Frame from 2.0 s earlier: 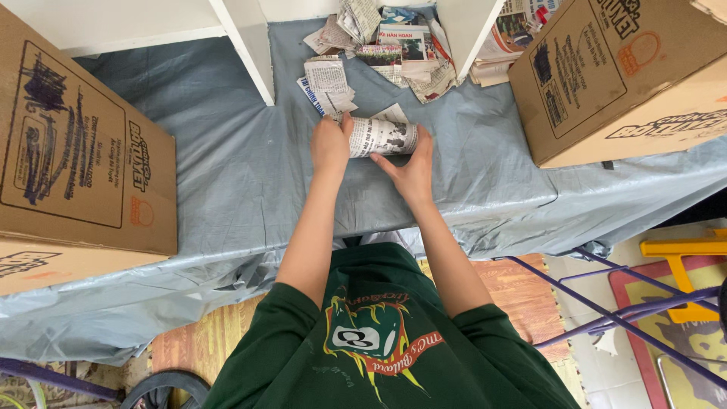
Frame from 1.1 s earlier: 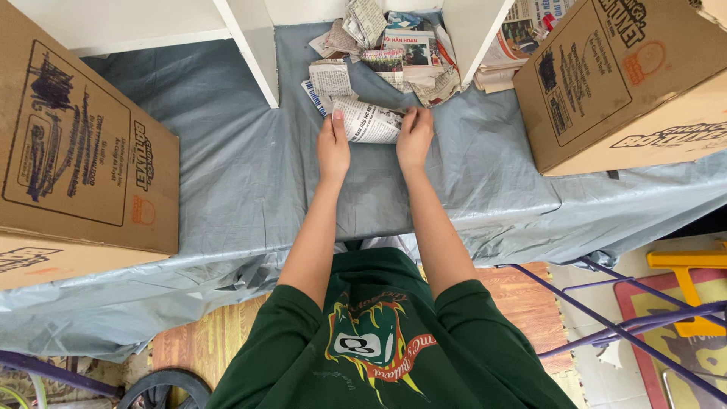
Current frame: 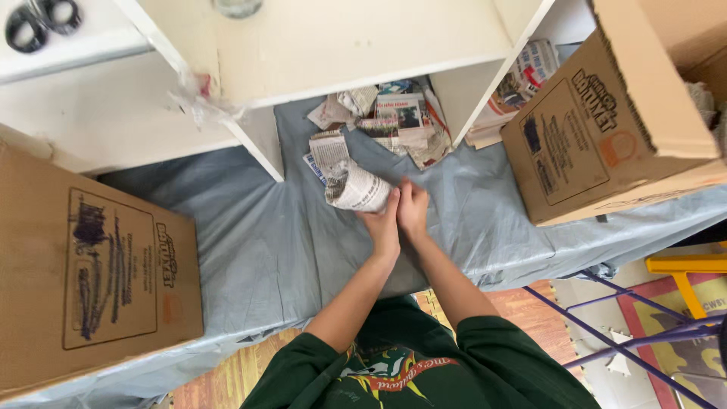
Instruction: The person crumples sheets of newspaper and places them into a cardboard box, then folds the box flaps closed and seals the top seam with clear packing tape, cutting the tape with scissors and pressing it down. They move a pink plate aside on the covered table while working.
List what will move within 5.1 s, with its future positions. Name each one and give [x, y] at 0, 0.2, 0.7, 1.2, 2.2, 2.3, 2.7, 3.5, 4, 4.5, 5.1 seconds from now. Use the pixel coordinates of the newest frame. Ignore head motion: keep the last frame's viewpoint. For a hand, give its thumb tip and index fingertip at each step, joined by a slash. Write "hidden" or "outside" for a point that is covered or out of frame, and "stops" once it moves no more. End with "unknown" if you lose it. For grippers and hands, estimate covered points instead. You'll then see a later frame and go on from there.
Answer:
newspaper-wrapped glass: [363, 191] [364, 195] [451, 139] outside [601, 114] [606, 112] [688, 63] stops
newspaper sheet with red masthead: [409, 123] [409, 123] [409, 123] [409, 123] [409, 123] [409, 123] [409, 123] [409, 123] [419, 134] [417, 138] [419, 177]
left hand: [394, 192]/[375, 185] [400, 203]/[391, 197] [475, 202]/[480, 168] [724, 153]/[686, 72] [618, 174]/[609, 158] [616, 172]/[611, 153] [496, 202]/[498, 166] [347, 232]/[345, 215] [364, 220]/[356, 196] [359, 198]/[350, 179] [391, 197]/[389, 184]
right hand: [406, 173]/[399, 188] [413, 192]/[403, 198] [483, 206]/[491, 154] outside [631, 127]/[637, 84] [636, 127]/[653, 77] [719, 120]/outside [407, 177]/[417, 161] [404, 143]/[409, 136] [415, 152]/[429, 148] [439, 184]/[443, 165]

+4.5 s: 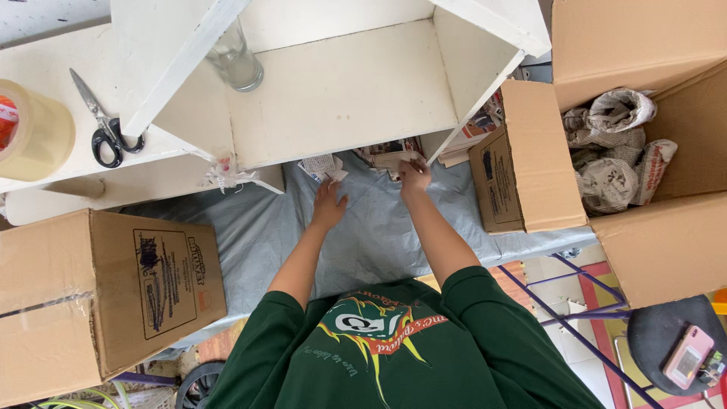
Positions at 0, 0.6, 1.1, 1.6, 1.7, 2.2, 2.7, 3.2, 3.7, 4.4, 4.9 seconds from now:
newspaper sheet with red masthead: [395, 157] [389, 204] [364, 211] [364, 212] [379, 204] [374, 247] [393, 224] [361, 247] [266, 254] [183, 240] [254, 233]
tall clear drinking glass: [233, 57] [233, 57] [233, 57] [233, 57] [233, 57] [233, 57] [233, 57] [233, 57] [233, 57] [275, 51] [460, 206]
left hand: [350, 192]/[342, 174] [376, 197]/[375, 185] [334, 184]/[343, 176] [272, 202]/[279, 197] [280, 205]/[292, 201] [360, 251]/[363, 245] [374, 249]/[377, 227] [276, 200]/[283, 197] [214, 196]/[219, 188] [140, 184]/[147, 169] [222, 170]/[218, 161]
right hand: [401, 152]/[413, 148] [416, 190]/[422, 170] [413, 202]/[406, 204] [447, 186]/[430, 178] [449, 189]/[434, 178] [419, 192]/[414, 194] [451, 186]/[443, 186] [480, 148]/[483, 152] [331, 93]/[345, 60] [265, 53]/[287, 10] [428, 231]/[438, 189]

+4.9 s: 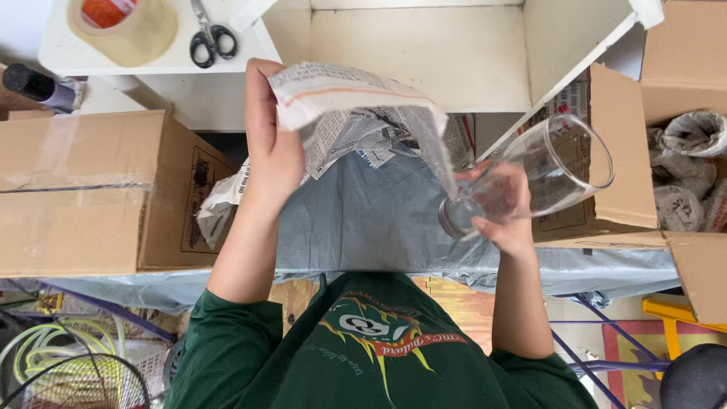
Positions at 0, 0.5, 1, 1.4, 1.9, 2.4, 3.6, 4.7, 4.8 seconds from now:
newspaper sheet with red masthead: [341, 125] [363, 196] [393, 200] [403, 184] [427, 203] [434, 188] [420, 172] [406, 182] [405, 179]
tall clear drinking glass: [528, 176] [551, 275] [434, 197] [418, 190] [395, 181] hidden hidden hidden hidden
left hand: [296, 100]/[294, 89] [439, 281]/[439, 267] [460, 292]/[461, 263] [321, 192]/[298, 182] [354, 178]/[359, 178] [390, 165]/[371, 140] [368, 178]/[358, 172] [365, 204]/[350, 190] [349, 210]/[317, 202]
right hand: [472, 219]/[491, 178] [504, 276]/[542, 266] [425, 210]/[426, 193] [403, 195]/[424, 177] [386, 193]/[405, 170] [429, 198]/[435, 181] [397, 221]/[412, 187] [427, 200]/[439, 194] [430, 197]/[438, 192]

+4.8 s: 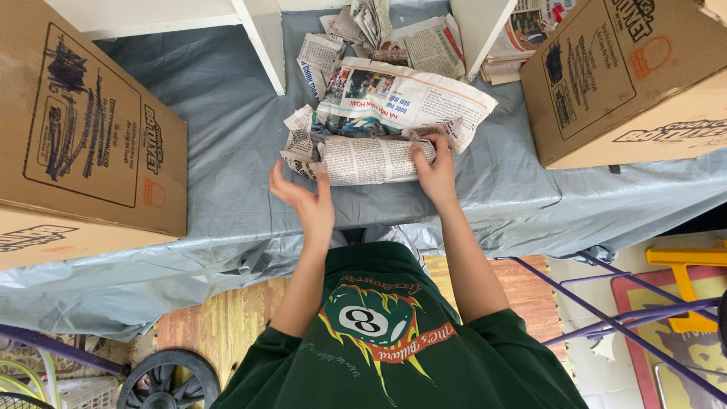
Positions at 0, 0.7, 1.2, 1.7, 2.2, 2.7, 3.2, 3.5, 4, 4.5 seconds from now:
newspaper sheet with red masthead: [384, 131] [377, 136] [371, 142] [371, 148] [369, 146] [369, 132] [361, 125] [359, 124] [392, 124] [454, 106]
left hand: [321, 168]/[279, 163] [343, 158]/[344, 157] [342, 124]/[334, 136] [347, 151]/[331, 142] [340, 127]/[330, 136] [340, 111]/[337, 129] [336, 145]/[311, 139] [364, 146]/[365, 136] [405, 158]/[384, 134] [447, 164]/[428, 96]
right hand: [415, 148]/[424, 143] [434, 135]/[430, 128] [390, 162]/[407, 129] [389, 146]/[406, 136] [388, 166]/[396, 132] [381, 170]/[382, 107] [381, 153]/[381, 111] [381, 150]/[383, 113] [384, 180]/[415, 129] [413, 191]/[428, 140]

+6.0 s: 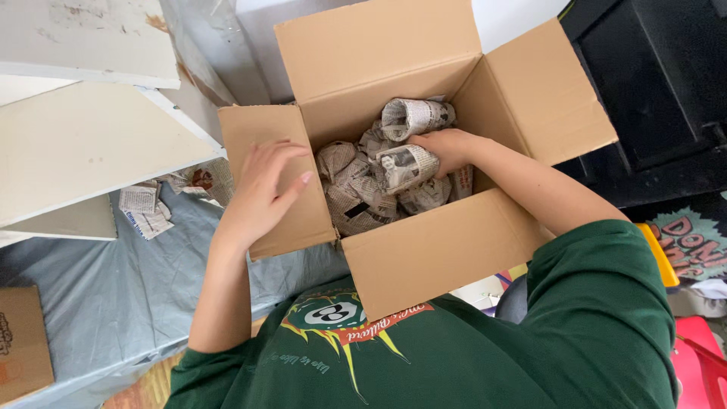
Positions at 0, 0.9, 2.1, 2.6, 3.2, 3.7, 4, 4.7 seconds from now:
newspaper sheet with red masthead: [411, 166] [427, 153] hidden hidden hidden hidden hidden hidden
cardboard box with loose flaps: [415, 153] [428, 163] [405, 136] [401, 131] [411, 145] [417, 139] stops
left hand: [307, 180]/[303, 154] [338, 206]/[350, 177] [345, 198]/[307, 166] [325, 89]/[268, 54] [351, 173]/[345, 140] [321, 197]/[314, 175] [334, 215]/[334, 197] [355, 150]/[321, 114]
right hand: [439, 179]/[409, 147] [609, 119]/[669, 105] [493, 151]/[537, 118] [413, 165]/[428, 134] [407, 162]/[432, 109] [394, 140]/[400, 93] [412, 132]/[412, 98] [470, 110]/[473, 92]

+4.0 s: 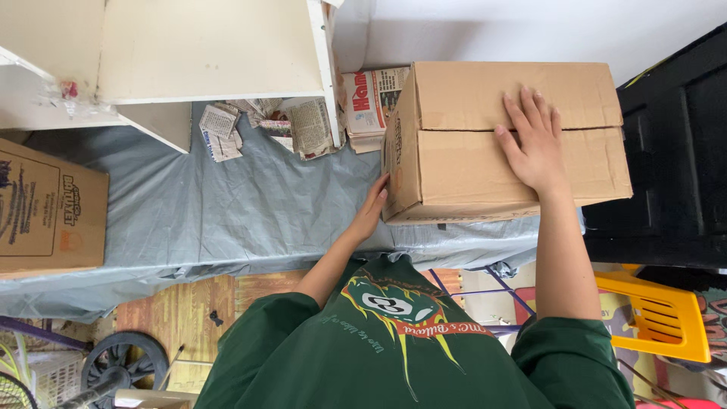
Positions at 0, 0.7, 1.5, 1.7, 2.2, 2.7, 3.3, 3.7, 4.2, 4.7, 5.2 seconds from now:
cardboard box with loose flaps: [505, 139] [503, 139] [484, 163] [430, 174] [287, 183] [266, 167] [172, 176] stops
roll of clear packing tape: hidden hidden hidden hidden outside outside outside outside outside outside [21, 181]
left hand: [383, 193]/[386, 176] [432, 133]/[411, 89] [387, 161]/[377, 128] [331, 179]/[322, 145] [188, 177]/[191, 146] [196, 167]/[183, 139] outside outside [19, 112]/[23, 105] [51, 160]/[117, 151] [174, 226]/[160, 194]
right hand: [498, 130]/[506, 97] [558, 125]/[566, 109] [556, 148]/[536, 138] [509, 160]/[493, 151] [400, 167]/[393, 158] [433, 149]/[437, 138] [238, 201]/[227, 169] [207, 196]/[182, 156] [154, 181]/[160, 125] [184, 189]/[175, 146] [174, 192]/[156, 160]

